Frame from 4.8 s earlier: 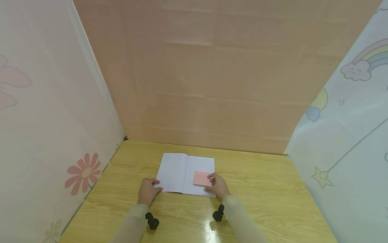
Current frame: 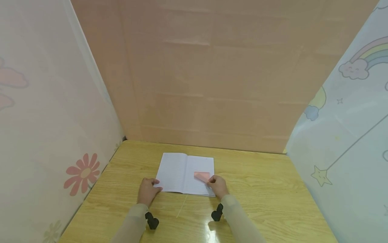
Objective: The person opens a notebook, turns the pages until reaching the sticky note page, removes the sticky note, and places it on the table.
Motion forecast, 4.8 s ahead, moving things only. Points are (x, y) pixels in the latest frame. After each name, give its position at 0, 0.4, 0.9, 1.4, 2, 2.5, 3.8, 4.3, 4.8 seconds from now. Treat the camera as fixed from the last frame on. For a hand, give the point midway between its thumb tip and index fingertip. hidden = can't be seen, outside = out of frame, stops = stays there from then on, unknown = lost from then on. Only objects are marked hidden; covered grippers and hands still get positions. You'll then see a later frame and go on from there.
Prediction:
pink sticky note: (202, 176) (204, 175) (227, 164) (229, 173) (227, 176) stops
right hand: (211, 186) (214, 184) (235, 175) (239, 183) (236, 186) stops

